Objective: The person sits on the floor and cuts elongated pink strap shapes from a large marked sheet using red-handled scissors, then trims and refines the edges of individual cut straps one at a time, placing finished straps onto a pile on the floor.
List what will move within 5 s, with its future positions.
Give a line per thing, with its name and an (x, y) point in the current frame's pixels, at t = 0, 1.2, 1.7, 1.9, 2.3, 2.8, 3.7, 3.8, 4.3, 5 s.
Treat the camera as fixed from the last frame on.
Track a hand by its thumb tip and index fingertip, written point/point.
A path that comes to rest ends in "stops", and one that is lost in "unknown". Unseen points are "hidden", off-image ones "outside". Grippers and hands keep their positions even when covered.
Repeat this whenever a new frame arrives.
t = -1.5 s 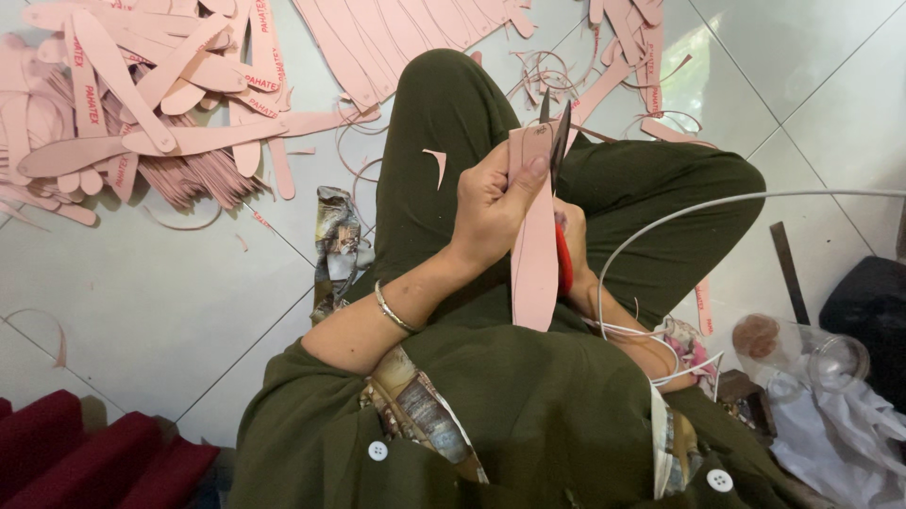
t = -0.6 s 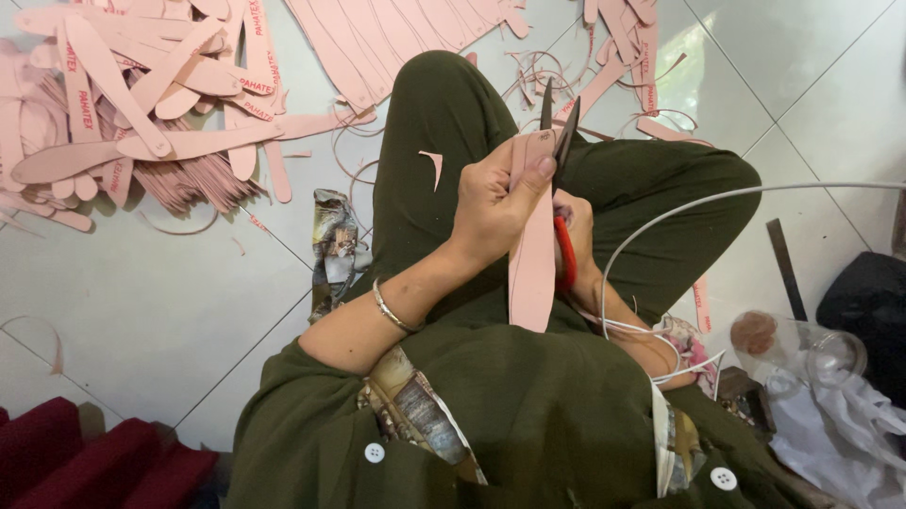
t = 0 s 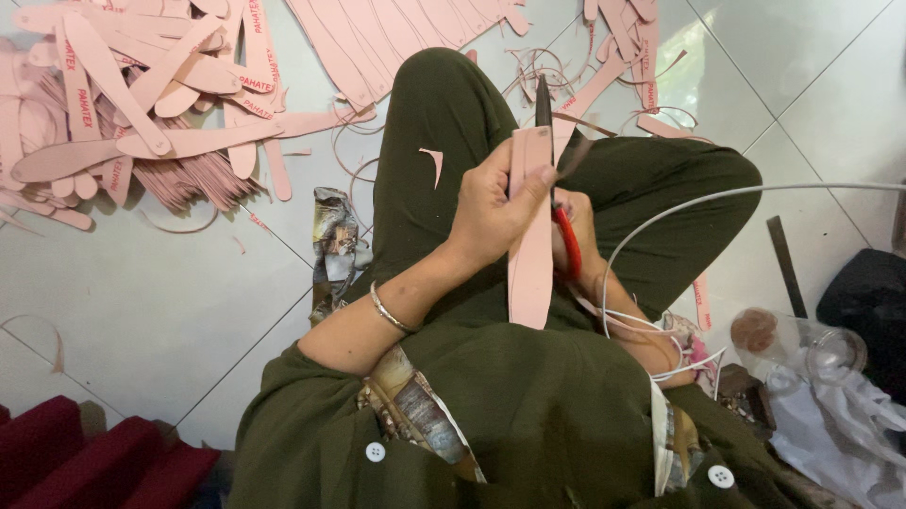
red-handled scissors: (553, 191) (573, 174) (535, 206) (535, 205) (534, 204) (534, 206) stops
pink strap: (531, 230) (465, 73) (480, 73) (478, 73) (478, 72) (464, 82) (481, 89) (481, 88) (471, 88) (482, 104)
left hand: (545, 172)/(545, 147) (507, 151)/(504, 129) (508, 158)/(499, 137) (511, 160)/(499, 143) (510, 160)/(498, 142) (509, 162)/(496, 143) (501, 155)/(496, 163) (502, 160)/(498, 167) (499, 145)/(499, 147) (502, 150)/(507, 147)
right hand: (529, 205)/(526, 213) (544, 198)/(537, 184) (513, 233)/(505, 204) (510, 230)/(504, 210) (511, 229)/(504, 219) (513, 228)/(503, 213) (515, 228)/(511, 225) (514, 228)/(509, 227) (508, 227)/(511, 236) (511, 230)/(506, 222)

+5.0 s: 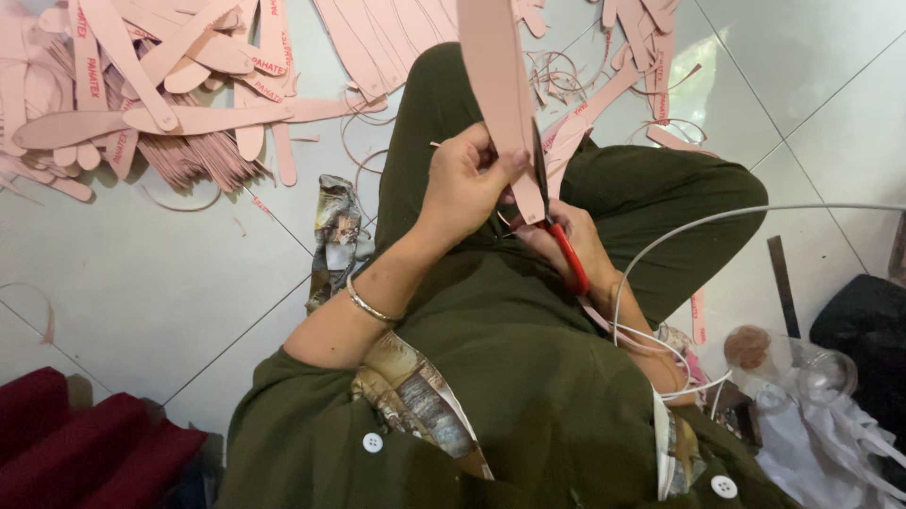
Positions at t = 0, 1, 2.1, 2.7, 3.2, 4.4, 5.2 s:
red-handled scissors: (548, 215) (551, 218) (558, 221) (552, 204) stops
pink strap: (505, 102) (503, 120) (509, 141) (519, 159) (526, 174) (528, 190) (526, 212)
left hand: (522, 150)/(526, 148) (519, 151)/(522, 144) (517, 146)/(519, 142) (527, 158)/(526, 155) (533, 172)/(536, 167) (530, 135)/(529, 132) (535, 135)/(520, 151)
right hand: (522, 230)/(517, 222) (521, 229)/(520, 231) (522, 225)/(521, 229) (525, 217)/(519, 224) (528, 212)/(520, 219) (522, 217)/(513, 225) (529, 211)/(526, 213)

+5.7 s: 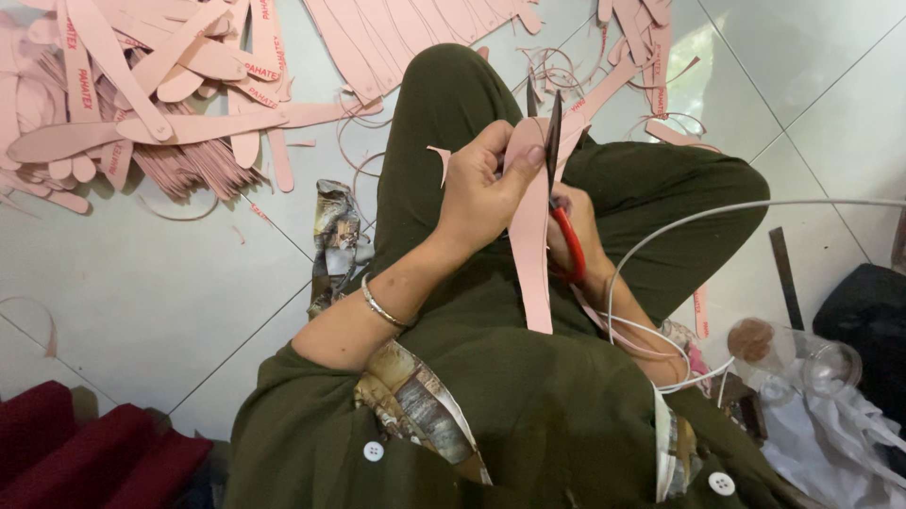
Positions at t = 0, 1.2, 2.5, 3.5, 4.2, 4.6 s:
red-handled scissors: (553, 191) (556, 195) (733, 126) (665, 178) (666, 204) (671, 215)
pink strap: (528, 223) (522, 231) (196, 67) stops
pink strap: (569, 140) (569, 140) (574, 147) (666, 146) (619, 138) (598, 143)
left hand: (539, 149)/(525, 163) (539, 163)/(527, 172) (575, 103)/(572, 96) (629, 146)/(639, 127) (622, 221)/(635, 200) (609, 225)/(622, 203)
right hand: (530, 207)/(528, 213) (538, 211)/(537, 219) (734, 104)/(701, 125) (624, 197)/(609, 172) (613, 221)/(607, 206) (612, 226)/(610, 224)

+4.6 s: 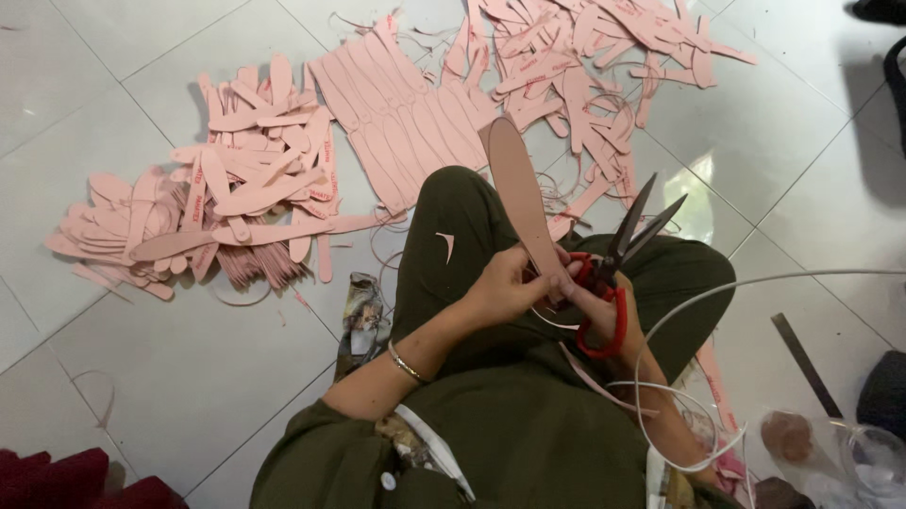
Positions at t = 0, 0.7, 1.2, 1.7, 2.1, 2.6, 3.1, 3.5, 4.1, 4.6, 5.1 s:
red-handled scissors: (609, 269) (597, 267) (554, 284) (550, 287) stops
pink strap: (525, 206) (497, 199) (478, 190) (491, 194) (492, 196) (514, 204) (506, 198) (515, 202) (517, 209) (505, 210) (510, 220)
left hand: (556, 273)/(565, 258) (536, 272)/(540, 237) (516, 249)/(510, 220) (521, 248)/(514, 225) (518, 246)/(511, 221) (525, 260)/(510, 254) (510, 235)/(503, 236) (517, 246)/(506, 248) (518, 244)/(505, 247) (511, 242)/(503, 240) (519, 246)/(506, 251)
right hand: (565, 280)/(564, 279) (555, 280)/(552, 273) (536, 313)/(530, 284) (532, 311)/(524, 293) (535, 303)/(531, 305) (533, 309)/(522, 297) (527, 306)/(523, 306) (527, 301)/(522, 302) (525, 300)/(517, 296) (530, 308)/(527, 312) (528, 293)/(521, 299)

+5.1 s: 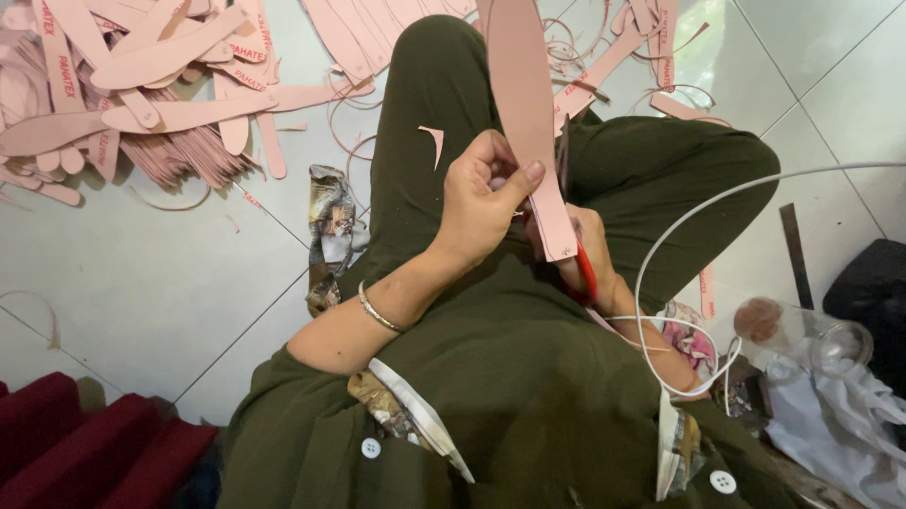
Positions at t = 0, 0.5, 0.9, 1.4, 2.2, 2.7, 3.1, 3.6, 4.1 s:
red-handled scissors: (569, 219) (566, 211) (563, 209) (562, 205) (561, 204) (555, 204) (643, 128) (565, 160) (571, 167)
pink strap: (528, 127) (523, 146) (520, 148) (525, 168) (532, 189) (518, 178) (530, 179) (526, 172) (545, 192)
left hand: (539, 168)/(519, 173) (536, 160)/(535, 145) (535, 160)/(535, 148) (535, 161)/(534, 154) (532, 160)/(533, 139) (522, 142)/(524, 132) (557, 165)/(556, 164) (542, 131)/(549, 127) (553, 155)/(547, 155)
right hand: (540, 223)/(530, 228) (529, 229)/(522, 218) (532, 226)/(526, 227) (531, 223)/(525, 222) (530, 218)/(524, 219) (530, 216)/(524, 214) (599, 146)/(581, 147) (544, 188)/(536, 168) (545, 179)/(543, 181)

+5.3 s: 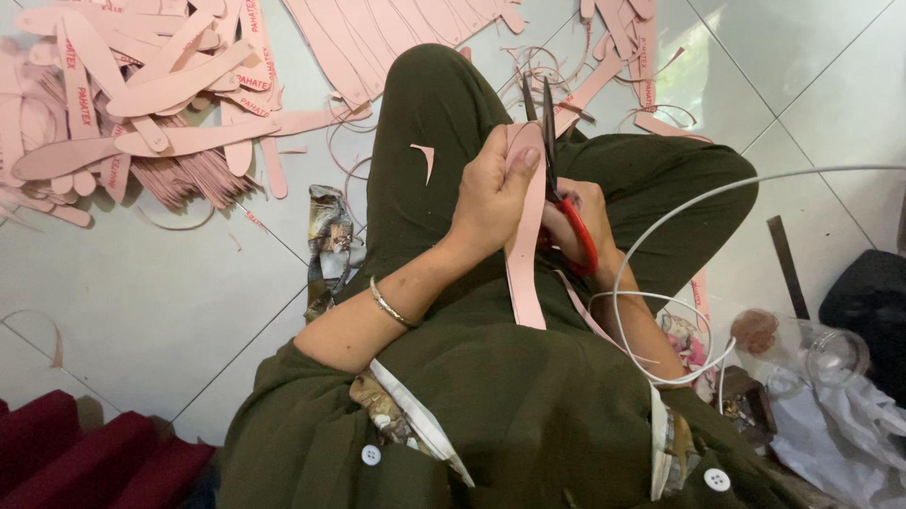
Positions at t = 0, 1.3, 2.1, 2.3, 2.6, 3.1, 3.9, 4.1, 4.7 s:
red-handled scissors: (555, 194) (650, 139) (543, 180) (539, 183) (540, 180) (536, 181) (535, 180) (535, 183) (540, 187)
pink strap: (525, 226) (508, 141) (418, 145) (420, 148) (420, 155) (421, 164) (416, 166) (411, 160) (399, 152)
left hand: (533, 151)/(530, 146) (498, 140)/(527, 113) (503, 141)/(510, 136) (503, 144)/(511, 140) (504, 148)/(510, 143) (501, 152)/(510, 145) (500, 150)/(509, 146) stops
right hand: (535, 204)/(535, 213) (608, 144)/(600, 153) (529, 204)/(510, 186) (526, 207)/(510, 191) (522, 202)/(507, 195) (522, 202)/(505, 195) (533, 209)/(502, 196) (532, 202)/(511, 209) (548, 213)/(530, 218)

